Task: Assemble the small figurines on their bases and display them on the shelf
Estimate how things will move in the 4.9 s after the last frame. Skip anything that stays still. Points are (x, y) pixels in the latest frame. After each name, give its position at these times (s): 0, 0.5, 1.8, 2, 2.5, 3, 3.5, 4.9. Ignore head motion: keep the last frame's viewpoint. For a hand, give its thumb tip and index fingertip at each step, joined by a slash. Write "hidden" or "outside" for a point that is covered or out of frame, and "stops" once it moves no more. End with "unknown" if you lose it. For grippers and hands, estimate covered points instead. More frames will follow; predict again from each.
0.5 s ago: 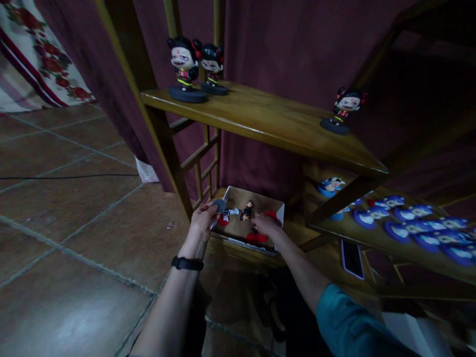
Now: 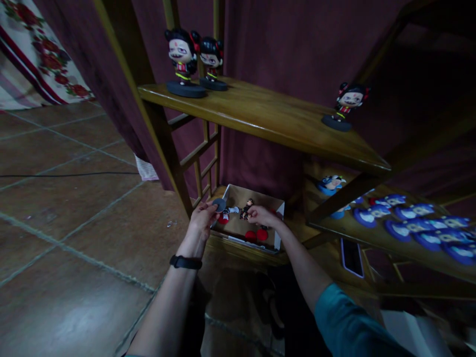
small black-haired figurine: (246, 208) (246, 208) (247, 210) (247, 211) (243, 203) (238, 203) (233, 204) (234, 205)
left hand: (219, 206)/(218, 203) (218, 207)/(217, 203) (211, 205)/(208, 200) (211, 206)/(209, 200) (221, 206)/(221, 203) (224, 206)/(223, 203) (227, 207)/(227, 204) (231, 210)/(232, 205)
right hand: (248, 221)/(247, 216) (263, 216)/(257, 216) unknown

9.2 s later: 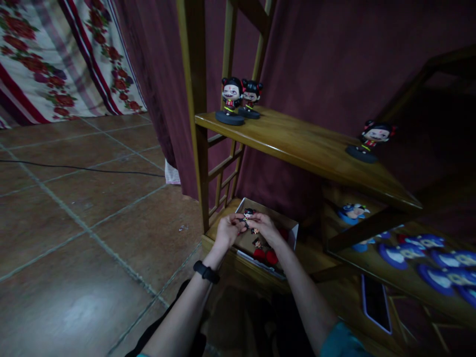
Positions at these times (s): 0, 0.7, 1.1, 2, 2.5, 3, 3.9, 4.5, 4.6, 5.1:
dark gray round base: (247, 223) (246, 221) (246, 220) (247, 220) (248, 218) (249, 205) (243, 221) stops
left hand: (250, 223)/(245, 219) (245, 218)/(244, 215) (247, 217)/(244, 215) (247, 215)/(245, 213) (249, 213)/(248, 211) (248, 211)/(245, 206) (241, 216)/(239, 213) (246, 219)/(243, 213) stops
right hand: (246, 222)/(246, 219) (249, 217)/(248, 216) (248, 216)/(248, 215) (252, 214)/(250, 214) (251, 214)/(252, 211) (251, 216)/(253, 210) (249, 217)/(247, 214) stops

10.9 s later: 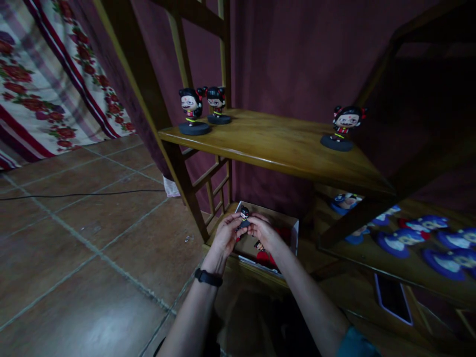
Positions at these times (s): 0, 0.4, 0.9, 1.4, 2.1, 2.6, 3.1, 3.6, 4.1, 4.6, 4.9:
dark gray round base: (245, 224) (240, 224) (239, 226) (238, 227) (236, 231) (236, 230) (237, 229) stops
left hand: (243, 220)/(243, 215) (239, 220)/(233, 217) (239, 220)/(235, 216) (239, 222)/(234, 219) (237, 225)/(235, 221) (237, 224)/(233, 223) (238, 225)/(236, 221) stops
right hand: (248, 219)/(249, 217) (244, 221)/(245, 216) (242, 222)/(243, 218) (241, 226)/(243, 220) (238, 226)/(239, 224) (238, 227)/(239, 225) (238, 224)/(239, 222) (240, 224)/(241, 223) stops

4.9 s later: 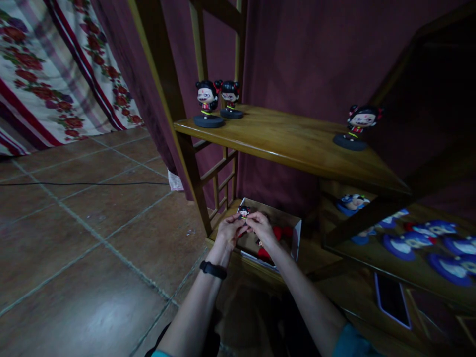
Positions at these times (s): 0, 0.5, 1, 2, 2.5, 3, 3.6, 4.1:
dark gray round base: (244, 222) (244, 222) (245, 222) (245, 220) (244, 220) (242, 244) (252, 299) hidden
small black-haired figurine: (243, 212) (244, 212) (243, 212) (250, 214) (241, 213) (237, 229) (247, 261) hidden
left hand: (246, 220)/(243, 215) (247, 220)/(244, 215) (246, 220)/(243, 214) (247, 218)/(243, 213) (241, 219)/(237, 215) (244, 249)/(239, 231) (279, 347)/(247, 259) unknown
right hand: (246, 219)/(248, 219) (247, 219)/(248, 220) (248, 217)/(249, 217) (248, 219)/(250, 210) (251, 219)/(253, 207) (251, 237)/(246, 224) (292, 313)/(267, 246) unknown

